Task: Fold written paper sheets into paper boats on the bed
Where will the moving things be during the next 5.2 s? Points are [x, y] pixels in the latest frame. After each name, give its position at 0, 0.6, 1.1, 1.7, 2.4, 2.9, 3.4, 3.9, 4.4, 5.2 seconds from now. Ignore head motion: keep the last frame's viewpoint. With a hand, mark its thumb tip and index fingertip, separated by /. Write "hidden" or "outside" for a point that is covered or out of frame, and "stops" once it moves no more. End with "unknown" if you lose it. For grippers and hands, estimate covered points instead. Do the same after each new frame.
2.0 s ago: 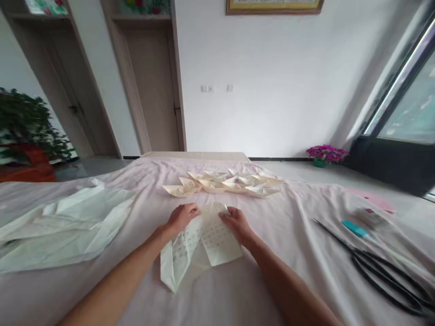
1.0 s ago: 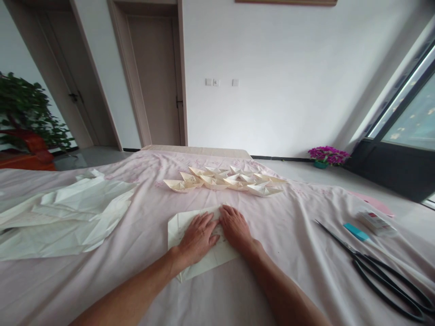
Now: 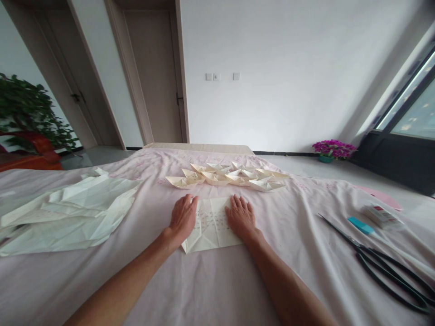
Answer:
creased cream paper sheet with handwriting: [211, 225] [210, 223] [212, 223] [212, 227] [212, 230] [213, 232] stops
left hand: [194, 208]/[200, 198] [214, 248]/[209, 224] [203, 246]/[200, 223] [194, 212]/[193, 209] [195, 234]/[194, 235] [181, 236]/[166, 244] [210, 215]/[211, 203] [210, 216]/[211, 204] [209, 216]/[211, 204] [206, 213]/[208, 203]
right hand: [228, 208]/[233, 198] [228, 208]/[233, 197] [232, 209]/[236, 198] [231, 209]/[234, 198] [237, 209]/[235, 197] [237, 208]/[233, 197] [238, 207]/[235, 195] [240, 205]/[237, 205] [242, 207]/[236, 198] [244, 202]/[242, 205]

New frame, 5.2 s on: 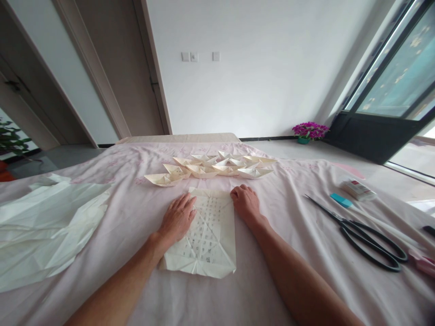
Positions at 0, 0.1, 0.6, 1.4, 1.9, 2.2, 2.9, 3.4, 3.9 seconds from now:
right hand: [234, 193]/[232, 196] [234, 193]/[232, 196] [235, 194]/[231, 189] [217, 206]/[216, 192] stops

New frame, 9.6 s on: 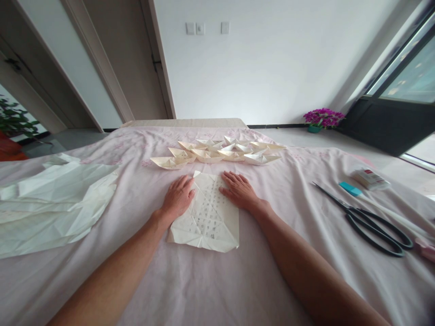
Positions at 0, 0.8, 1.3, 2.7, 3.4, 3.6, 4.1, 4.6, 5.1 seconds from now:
creased cream paper sheet with handwriting: [207, 212] [208, 212] [215, 202] [209, 186] [207, 192] [207, 187] [211, 177] [209, 182] [211, 181]
left hand: [193, 190]/[195, 180] [190, 189]/[188, 176] [199, 191]/[196, 191] [188, 182]/[193, 175] [191, 195]/[198, 189] [191, 194]/[197, 188] [194, 183]/[190, 190] [189, 188]/[187, 171] [194, 193]/[210, 183]
right hand: [221, 189]/[222, 175] [229, 185]/[231, 179] [239, 171]/[238, 173] [236, 183]/[227, 182] [233, 191]/[221, 188] [233, 194]/[220, 189] [229, 184]/[229, 181] [230, 184]/[231, 169] [228, 184]/[224, 175]

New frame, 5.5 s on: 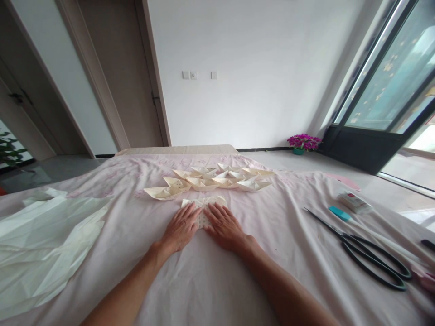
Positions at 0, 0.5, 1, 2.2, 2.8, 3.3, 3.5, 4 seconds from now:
creased cream paper sheet with handwriting: [203, 213] [204, 213] [204, 213] [193, 216] [200, 221] [204, 222] stops
left hand: [194, 223]/[202, 209] [195, 217]/[194, 203] [188, 219]/[185, 206] [190, 240]/[185, 217] [182, 218]/[190, 210] [183, 213]/[188, 215] [183, 213]/[185, 220] [181, 213]/[181, 222]
right hand: [206, 227]/[205, 210] [210, 213]/[216, 200] [218, 215]/[223, 201] [214, 226]/[207, 218] [224, 197]/[223, 189] [224, 207]/[222, 209] [226, 206]/[225, 211] [228, 207]/[229, 215]

